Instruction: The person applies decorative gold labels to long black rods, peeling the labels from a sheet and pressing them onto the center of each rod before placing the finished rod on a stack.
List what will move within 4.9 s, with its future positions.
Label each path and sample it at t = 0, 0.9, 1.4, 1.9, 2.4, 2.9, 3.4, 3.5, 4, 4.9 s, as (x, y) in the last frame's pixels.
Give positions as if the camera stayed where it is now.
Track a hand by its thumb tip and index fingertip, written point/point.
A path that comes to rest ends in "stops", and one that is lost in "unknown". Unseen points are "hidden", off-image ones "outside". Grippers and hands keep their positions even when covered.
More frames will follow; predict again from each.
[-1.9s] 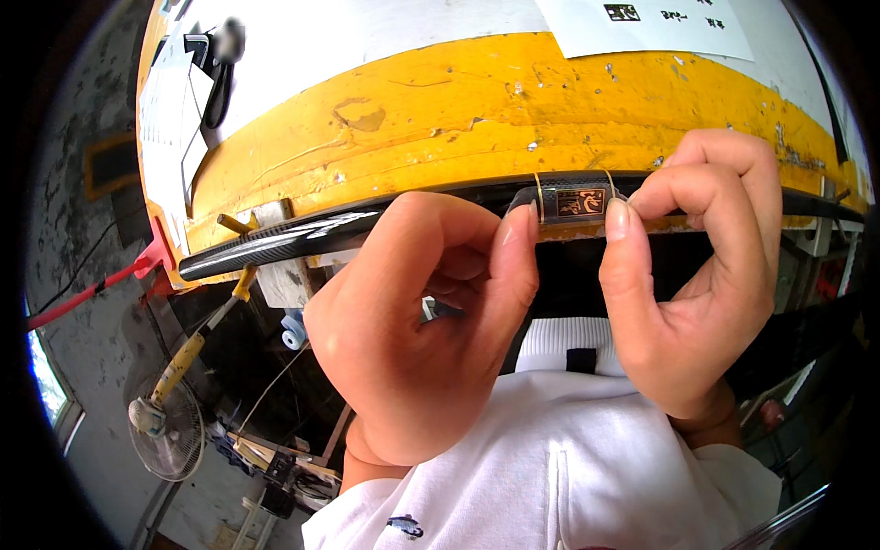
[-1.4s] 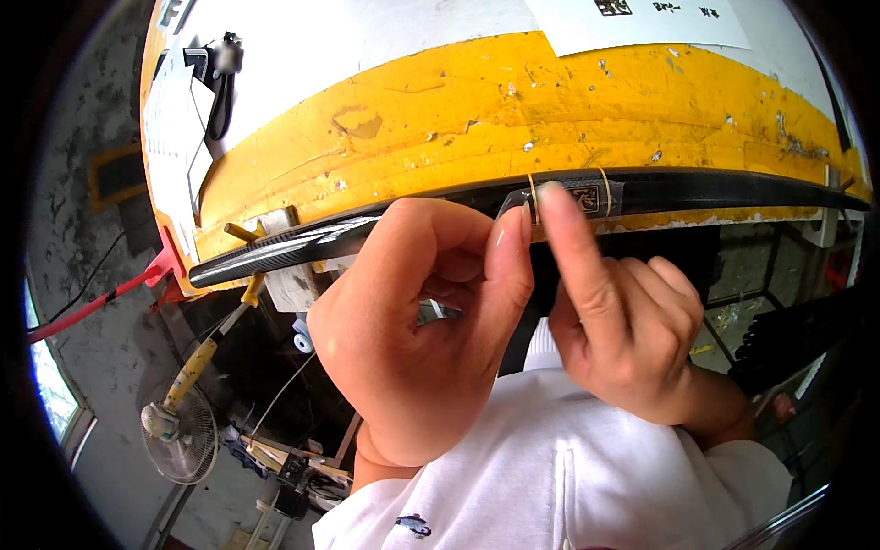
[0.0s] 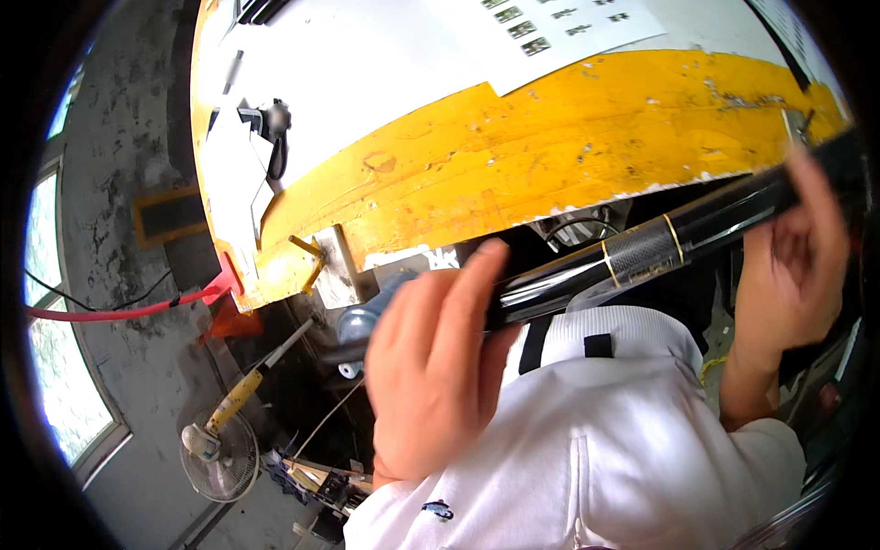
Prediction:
long black rod with gold bands: (633, 257) (732, 271) (740, 307) (856, 289) (831, 266) hidden hidden hidden hidden hidden
long black rod with gold bands: hidden outside outside outside outside outside outside outside outside (580, 168)
gold label on clear film: (642, 272) (707, 296) (717, 313) (850, 284) hidden hidden hidden hidden hidden hidden
left hand: (531, 323)/(487, 250) (631, 393)/(627, 340) (638, 398)/(627, 349) (696, 366)/(715, 326) (691, 308)/(709, 293) (713, 309)/(725, 285) unknown
right hand: (756, 188)/(791, 129) (635, 389)/(638, 323) (736, 292)/(751, 206) (831, 290)/(838, 269) (818, 250)/(834, 272) (842, 239)/(841, 245) unknown

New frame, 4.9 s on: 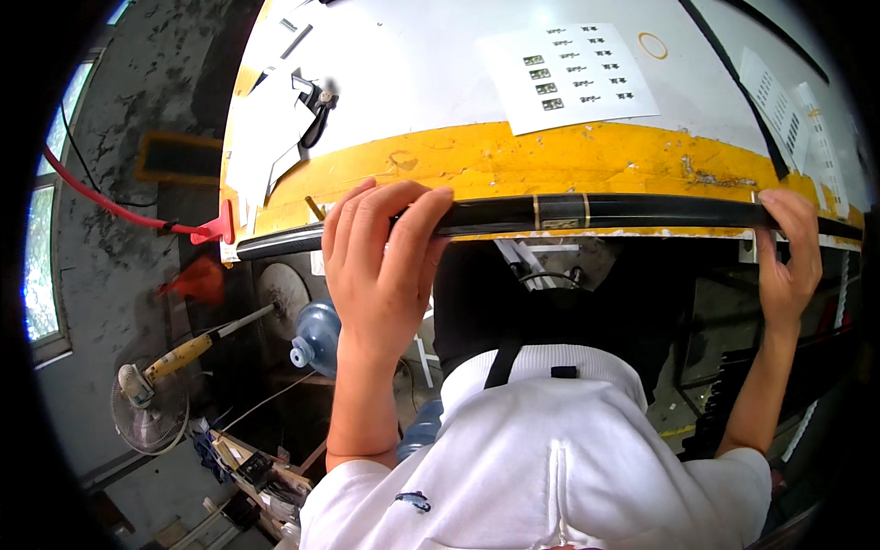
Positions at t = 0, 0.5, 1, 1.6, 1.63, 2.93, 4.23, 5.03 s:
long black rod with gold bands: (564, 212) (539, 198) (546, 200) stops
gold label on clear film: (533, 60) (533, 60) (533, 60) (533, 60) (533, 60) (533, 60) (577, 82) (615, 312)
left hand: (446, 226)/(443, 187) (425, 220)/(429, 178) (437, 216)/(438, 156) (514, 108)/(516, 47) (514, 108)/(516, 47) (519, 114)/(521, 51) (477, 46)/outside (583, 289)/(567, 302)
right hand: (765, 222)/(766, 197) (718, 211)/(710, 183) (691, 158)/(686, 123) (559, 75)/(556, 62) (559, 75)/(558, 64) (551, 65)/(557, 58) (596, 64)/(587, 79) (647, 331)/(637, 278)

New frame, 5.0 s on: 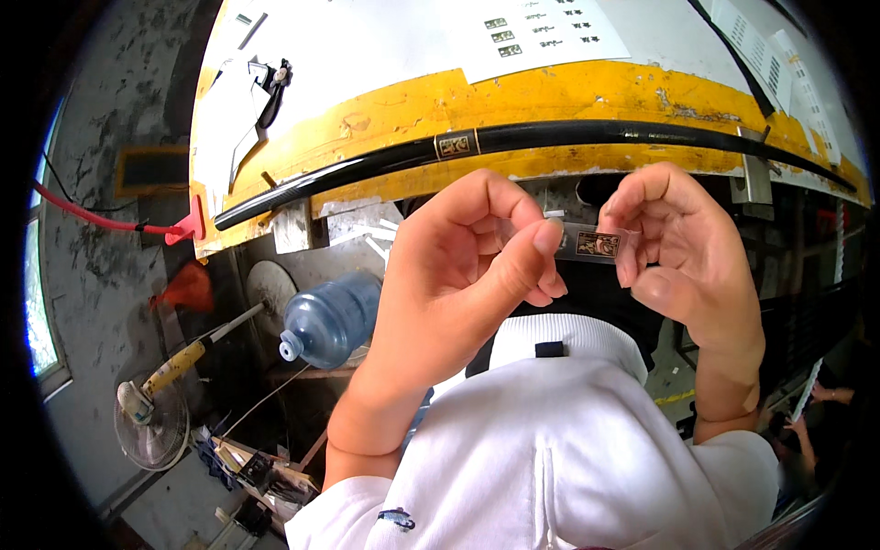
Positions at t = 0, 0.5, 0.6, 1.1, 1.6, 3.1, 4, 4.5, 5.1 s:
gold label on clear film: (595, 245) (548, 253) (535, 243) (469, 155) (471, 157) (470, 202) (473, 159) stops
left hand: (550, 219)/(536, 239) (507, 242)/(491, 254) (492, 240)/(473, 250) (421, 162)/(408, 174) (426, 168)/(408, 178) (439, 190)/(412, 190) (420, 173)/(405, 190) stops
right hand: (637, 263)/(618, 209) (580, 254)/(589, 245) (568, 247)/(578, 234) (507, 151)/(513, 143) (507, 152)/(509, 145) (521, 198)/(520, 181) (514, 154)/(511, 146) (513, 158)/(509, 146) (504, 160)/(503, 149)

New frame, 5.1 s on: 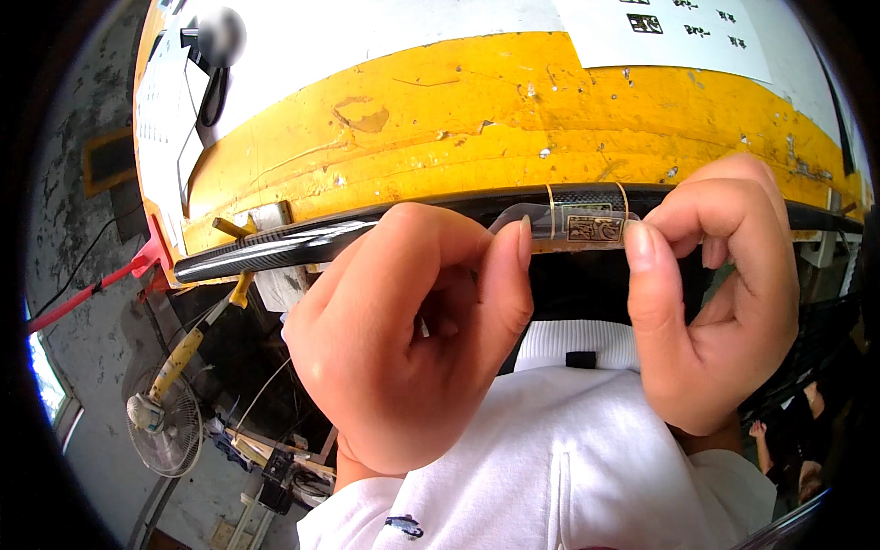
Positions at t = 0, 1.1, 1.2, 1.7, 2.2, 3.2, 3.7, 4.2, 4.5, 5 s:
long black rod with gold bands: (536, 205) (536, 205) (536, 205) (536, 205) (536, 205) (810, 183) hidden (842, 324) (827, 339) (812, 360)
gold label on clear film: (593, 230) (588, 223) (589, 223) (593, 220) (576, 215) hidden hidden (768, 357) (776, 358) (782, 366)
left hand: (498, 228)/(471, 269) (501, 233)/(474, 273) (501, 232)/(474, 272) (505, 231)/(479, 269) (489, 228)/(469, 264) (377, 178)/(361, 126) (577, 340)/(574, 258) (678, 410)/(701, 371) (684, 413)/(692, 375) (688, 402)/(706, 379)
right hand: (640, 236)/(657, 240) (641, 233)/(651, 237) (647, 227)/(644, 234) (681, 247)/(681, 204) (639, 284)/(613, 196) (706, 196)/(732, 170) unknown

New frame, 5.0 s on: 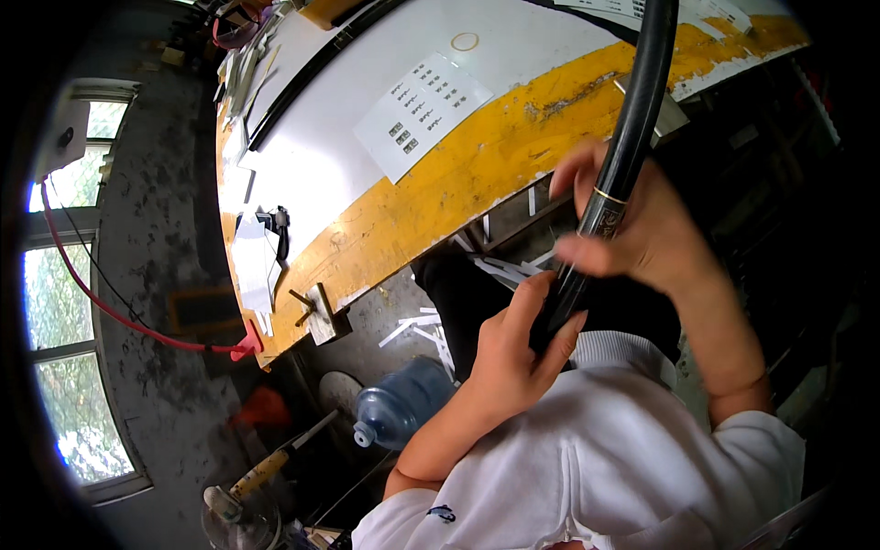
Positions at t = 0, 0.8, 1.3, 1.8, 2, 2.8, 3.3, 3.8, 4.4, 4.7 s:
long black rod with gold bands: (616, 186) (740, 143) (795, 224) (785, 235) (772, 198) (783, 172) hidden hidden hidden hidden
long black rod with gold bands: (323, 58) (323, 58) (323, 58) (323, 58) (323, 58) (323, 58) (323, 58) (323, 58) (349, 19) (361, 11)
gold label on clear film: (608, 220) (715, 178) (774, 241) (758, 261) (758, 213) hidden hidden hidden hidden hidden
left hand: (575, 315)/(558, 283) (627, 314)/(625, 259) (630, 378)/(640, 320) (622, 383)/(632, 325) (647, 359)/(643, 307) (548, 268)/(555, 256) (565, 255)/(576, 242) (318, 293)/(527, 198) (181, 270)/(318, 173) (307, 202)/(345, 191)
right hand: (554, 246)/(564, 191) (672, 213)/(697, 177) (729, 282)/(776, 212) (718, 296)/(776, 218) (718, 246)/(767, 202) (768, 179)/(791, 165) (784, 182)/(784, 189) (728, 30)/(728, 22) outside outside

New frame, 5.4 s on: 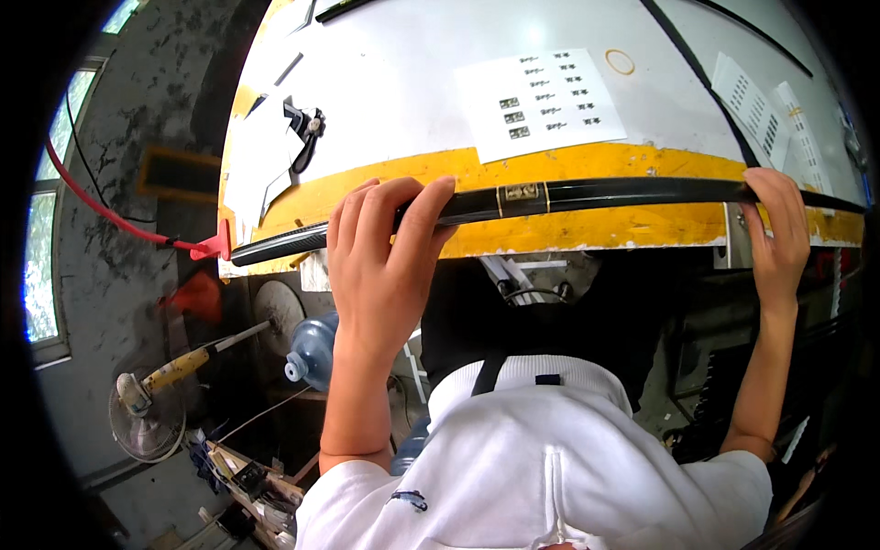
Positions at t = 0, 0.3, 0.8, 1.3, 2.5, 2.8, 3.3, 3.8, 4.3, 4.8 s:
long black rod with gold bands: (543, 198) (501, 223) stops
gold label on clear film: (509, 103) (509, 103) (509, 103) (509, 103) (509, 103) (509, 103) (509, 103) (509, 103) (509, 103) (482, 84)
left hand: (438, 224)/(440, 176) (410, 241)/(411, 209) (411, 246)/(406, 203) (478, 114)/(463, 95) (464, 106)/(453, 102) (457, 97)/(449, 95) (456, 106)/(449, 101) (454, 95)/(456, 93) (472, 106)/(465, 99) (453, 95)/(450, 94)
right hand: (754, 200)/(750, 175) (705, 220)/(698, 197) (682, 218)/(679, 190) (531, 126)/(536, 67) (517, 132)/(531, 78) (512, 132)/(532, 83) (514, 139)/(523, 79) stops

